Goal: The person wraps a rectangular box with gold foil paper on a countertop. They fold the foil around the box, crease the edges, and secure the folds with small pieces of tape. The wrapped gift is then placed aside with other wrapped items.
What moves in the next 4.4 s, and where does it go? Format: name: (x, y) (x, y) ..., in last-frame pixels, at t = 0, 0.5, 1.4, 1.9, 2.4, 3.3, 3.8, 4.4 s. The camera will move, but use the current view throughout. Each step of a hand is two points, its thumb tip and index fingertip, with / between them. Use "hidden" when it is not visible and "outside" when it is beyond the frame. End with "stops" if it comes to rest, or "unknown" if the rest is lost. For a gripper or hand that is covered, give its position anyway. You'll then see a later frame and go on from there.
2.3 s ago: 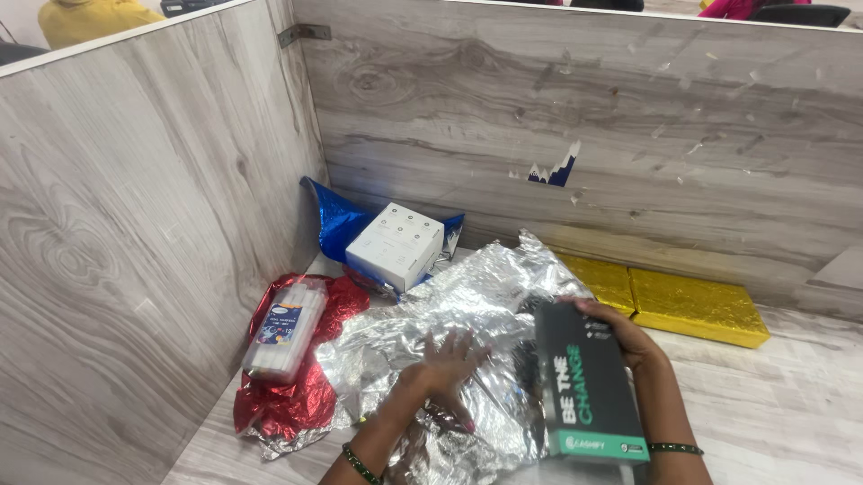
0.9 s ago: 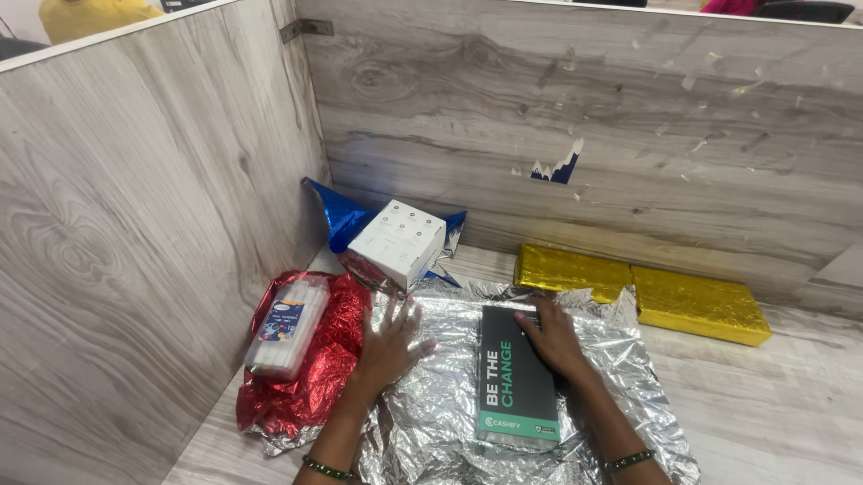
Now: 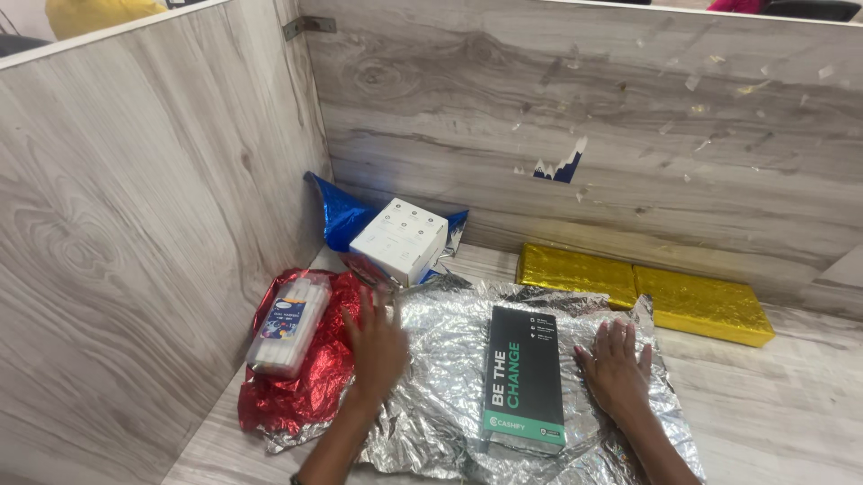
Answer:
black and green Cashify box: (525, 376) (525, 376) (499, 372) (501, 362) (494, 354) (494, 354) (497, 343) (534, 367)
gold foil sheet with silver backing: (512, 384) (516, 383) (506, 376) (492, 368) (500, 383) (499, 366) (502, 364) (533, 369)
left hand: (412, 331)/(397, 296) (446, 377)/(428, 327) (412, 393)/(412, 317) (490, 430)/(498, 374) (429, 335)/(432, 318) (409, 292)/(410, 289) (487, 372)/(483, 331) (488, 395)/(456, 320)
right hand: (579, 349)/(606, 323) (564, 367)/(575, 334) (535, 398)/(523, 348) (567, 367)/(569, 338) (583, 364)/(582, 359) (602, 254)/(602, 246) (556, 259)/(569, 229) (503, 276)/(509, 244)

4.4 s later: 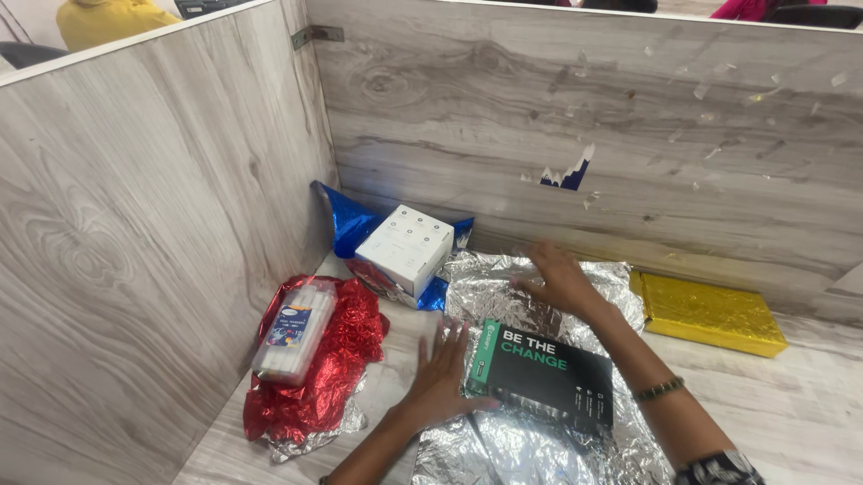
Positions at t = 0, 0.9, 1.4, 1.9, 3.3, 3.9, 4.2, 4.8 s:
gold foil sheet with silver backing: (539, 377) (537, 382) (538, 382) (539, 384) (539, 383) (541, 379) (541, 384) (541, 416)
left hand: (494, 403)/(462, 326) (475, 429)/(452, 340) (457, 418)/(440, 335) (516, 382)/(496, 323) (462, 310)/(431, 279) (470, 295)/(437, 272) (473, 282)/(453, 267) (462, 333)/(462, 337)
right hand: (510, 283)/(517, 250) (527, 413)/(494, 345) (613, 361)/(608, 343) (557, 360)/(556, 328) (620, 289)/(643, 265) (638, 268)/(632, 267) (654, 273)/(649, 275) (681, 350)/(663, 338)

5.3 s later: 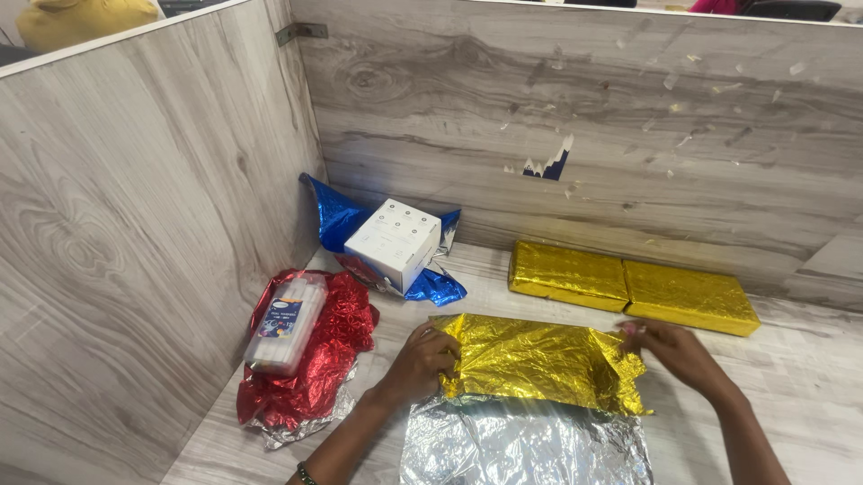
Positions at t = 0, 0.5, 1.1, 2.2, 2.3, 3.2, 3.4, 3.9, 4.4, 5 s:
gold foil sheet with silver backing: (529, 391) (529, 388) (526, 387) (527, 384) (526, 384) (528, 385) (529, 382) (531, 373) (526, 369) (523, 369)
left hand: (441, 365)/(447, 375) (421, 365)/(429, 376) (429, 316)/(444, 307) (519, 383)/(510, 311) (516, 391)/(512, 314) (514, 387)/(506, 315) (515, 380)/(507, 311) (517, 369)/(509, 301) (498, 368)/(497, 303) (424, 312)/(419, 294)
right hand: (626, 331)/(618, 328) (501, 376)/(497, 329) (495, 393)/(497, 330) (507, 397)/(501, 329) (523, 372)/(517, 324) (643, 310)/(644, 306) (616, 322)/(623, 313) (604, 316)/(615, 291) (525, 368)/(523, 312) (524, 373)/(521, 312)

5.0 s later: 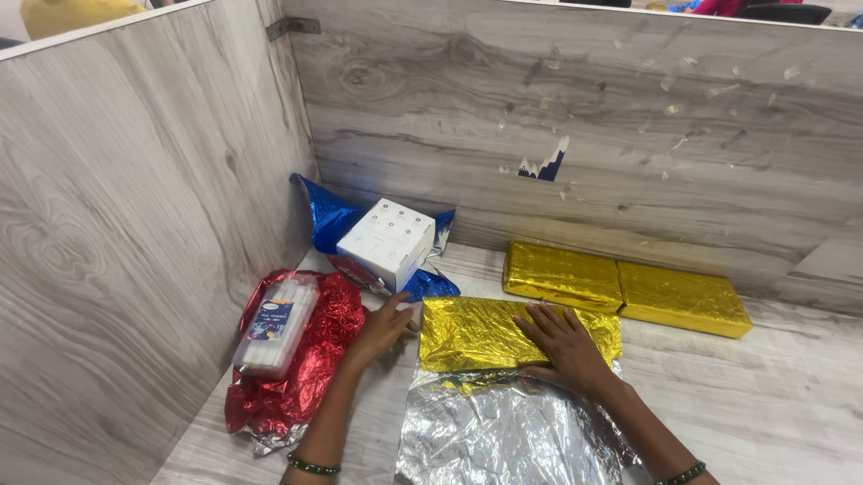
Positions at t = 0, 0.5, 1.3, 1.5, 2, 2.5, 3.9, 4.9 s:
left hand: (417, 315)/(412, 296) (428, 315)/(419, 301) (518, 470)/(532, 420) (519, 469)/(533, 420) (519, 369)/(524, 316) (522, 378)/(516, 317) (504, 362)/(504, 326) (486, 363)/(501, 329)
right hand: (518, 377)/(515, 315) (517, 373)/(517, 314) (513, 366)/(519, 310) (511, 366)/(518, 309) (513, 364)/(521, 311) (621, 321)/(633, 318) (545, 375)/(541, 320) outside

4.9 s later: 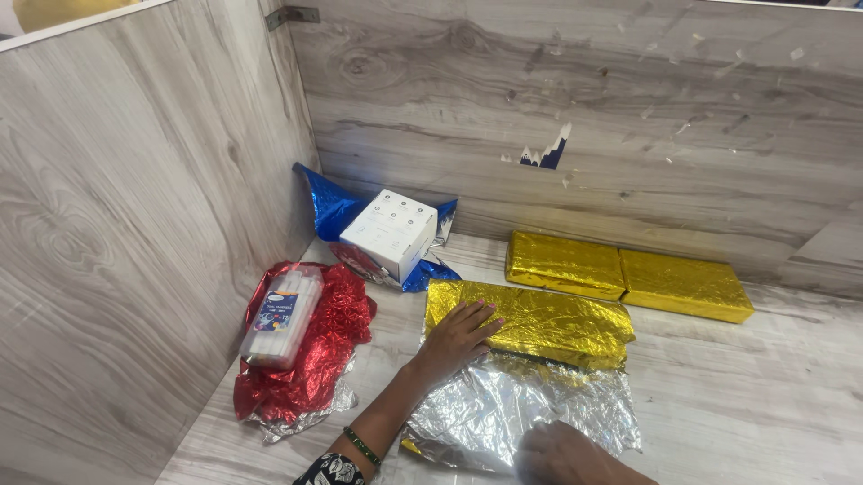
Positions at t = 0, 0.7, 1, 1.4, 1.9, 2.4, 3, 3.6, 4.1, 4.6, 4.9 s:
gold foil sheet with silver backing: (526, 364) (528, 327) (534, 317) (526, 315) (519, 314) (528, 305) (524, 322) (520, 320) (522, 322) (522, 318) (521, 325)
left hand: (490, 352)/(504, 318) (479, 344)/(492, 310) (454, 299)/(471, 308) (447, 307)/(442, 292) (526, 332)/(521, 299) (528, 323)/(516, 281) (523, 341)/(512, 295) (523, 339)/(511, 292) (525, 338)/(511, 293) (512, 319)/(506, 286) (499, 312)/(504, 288)
right hand: (525, 472)/(540, 474) (556, 318)/(541, 305) (536, 261)/(532, 254) (528, 267)/(522, 264) (525, 279)/(519, 272) (619, 279)/(625, 288) (636, 329)/(642, 306) (610, 368)/(633, 350) (618, 382)/(629, 360) (529, 313)/(529, 297) (517, 303)/(525, 296)

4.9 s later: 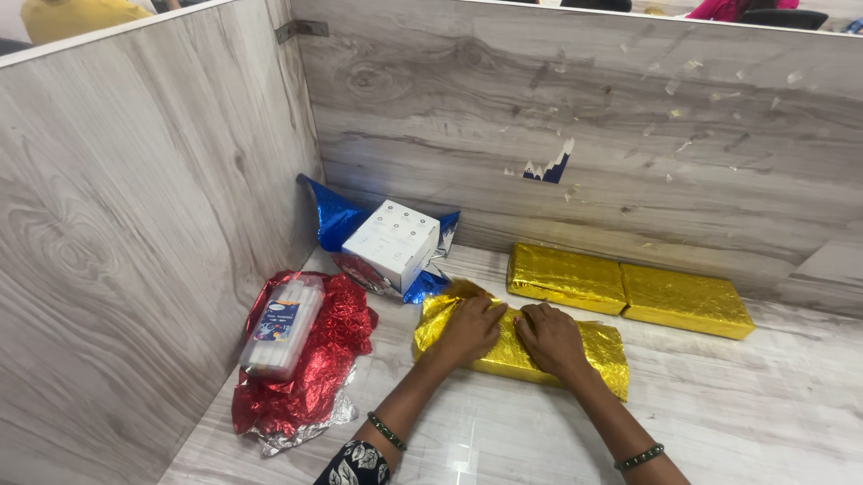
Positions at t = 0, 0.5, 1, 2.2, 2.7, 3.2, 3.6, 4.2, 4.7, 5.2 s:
gold foil sheet with silver backing: (520, 342) (521, 344) (523, 345) (528, 348) (526, 322) (522, 333) (515, 345) stops
left hand: (498, 328)/(504, 304) (424, 295)/(415, 286) (420, 367)/(415, 361) (482, 380)/(522, 303) (488, 323)/(525, 306) (512, 355)/(506, 316) (505, 377)/(503, 343) (499, 365)/(481, 361) (495, 367)/(482, 357) (445, 349)/(425, 349)
right hand: (516, 320)/(525, 312) (519, 317)/(529, 314) (521, 318)/(530, 311) (528, 316)/(531, 316) (534, 346)/(540, 293) (542, 348)/(536, 314) (541, 381)/(539, 341) (548, 372)/(550, 364) (542, 367)/(537, 352) (515, 393)/(506, 365)

